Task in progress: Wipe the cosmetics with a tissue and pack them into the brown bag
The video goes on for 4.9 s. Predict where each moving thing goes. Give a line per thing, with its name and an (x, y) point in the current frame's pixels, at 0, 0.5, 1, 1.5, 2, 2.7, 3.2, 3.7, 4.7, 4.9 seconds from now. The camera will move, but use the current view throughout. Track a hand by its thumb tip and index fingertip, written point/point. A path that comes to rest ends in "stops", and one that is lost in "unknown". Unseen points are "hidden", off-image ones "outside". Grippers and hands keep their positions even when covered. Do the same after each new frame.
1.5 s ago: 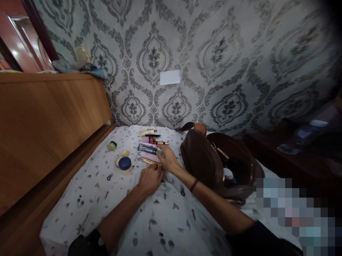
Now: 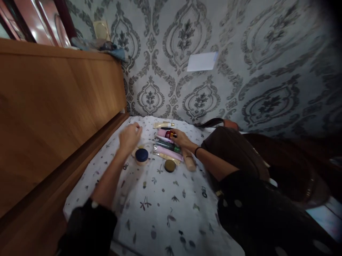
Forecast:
small green jar with dark lid: (135, 144) (153, 162) (178, 189) (185, 196) (175, 192) (178, 190) (185, 188) (188, 187) (257, 159) (244, 170)
crumpled white tissue: hidden (128, 142) (173, 193) (197, 200) (182, 185) (177, 198) (188, 195) (193, 208) (247, 175) hidden
left hand: (141, 128)/(139, 129) (128, 132)/(125, 131) (185, 192)/(183, 186) (203, 204)/(202, 202) (190, 187)/(183, 190) (183, 198)/(178, 201) (191, 180)/(191, 185) (194, 187)/(195, 197) (254, 186)/(267, 180) (253, 187)/(268, 180)
right hand: (171, 137)/(169, 132) (173, 159)/(168, 155) (176, 205)/(174, 174) (183, 204)/(190, 169) (180, 210)/(187, 170) (182, 205)/(183, 188) (197, 206)/(189, 184) (201, 208)/(196, 181) (265, 168)/(268, 160) (257, 179)/(253, 169)

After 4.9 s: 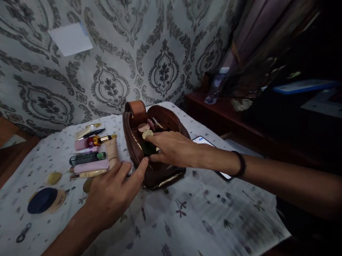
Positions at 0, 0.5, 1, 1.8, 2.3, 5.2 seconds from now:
left hand: (138, 174)/(146, 158) (141, 175)/(147, 159) (143, 176)/(146, 159) (143, 177)/(147, 160) (140, 177)/(147, 158) (96, 139)/(95, 134)
right hand: (150, 157)/(149, 146) (149, 155)/(145, 154) (148, 156)/(144, 154) (161, 155)/(157, 153) (172, 143)/(172, 149) (130, 200)/(125, 205)

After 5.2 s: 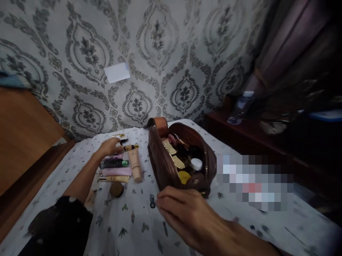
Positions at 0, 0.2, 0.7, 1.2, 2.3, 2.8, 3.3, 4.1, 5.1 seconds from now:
red jar with shiny gold lid: hidden (118, 149) (141, 219) (149, 221) (138, 225) (137, 223) (142, 223) (212, 158) hidden
crumpled white tissue: hidden (110, 149) (125, 178) (146, 220) (130, 215) (124, 230) (131, 241) hidden hidden
left hand: (122, 148)/(121, 143) (121, 151)/(119, 143) (133, 228)/(136, 202) (147, 208)/(147, 193) (133, 210)/(136, 201) (122, 209)/(133, 206) (128, 214)/(140, 217) (177, 196)/(184, 179) (171, 188)/(182, 182)
right hand: (162, 205)/(156, 210) (149, 210)/(143, 188) (135, 236)/(134, 210) (139, 229)/(134, 214) (137, 241)/(131, 208) (135, 242)/(136, 207) (138, 234)/(139, 209) (205, 173)/(207, 142) (178, 181)/(172, 175)

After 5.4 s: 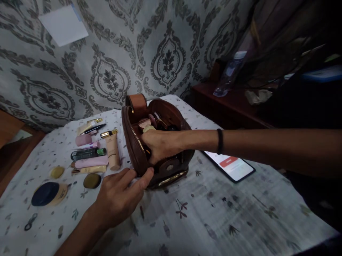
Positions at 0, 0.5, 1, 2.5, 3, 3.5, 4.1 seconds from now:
right hand: (151, 164)/(147, 158) (150, 158)/(146, 162) (146, 153)/(142, 155) (150, 158)/(151, 157) unknown

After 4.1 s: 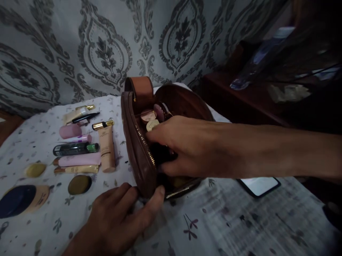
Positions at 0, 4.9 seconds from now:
left hand: (137, 200)/(164, 187) (128, 187)/(151, 168)

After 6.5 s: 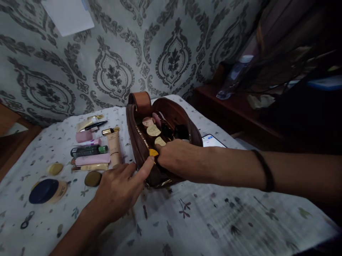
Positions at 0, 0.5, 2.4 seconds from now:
right hand: (167, 164)/(167, 167) (167, 162)/(166, 166) (132, 123)/(136, 119)

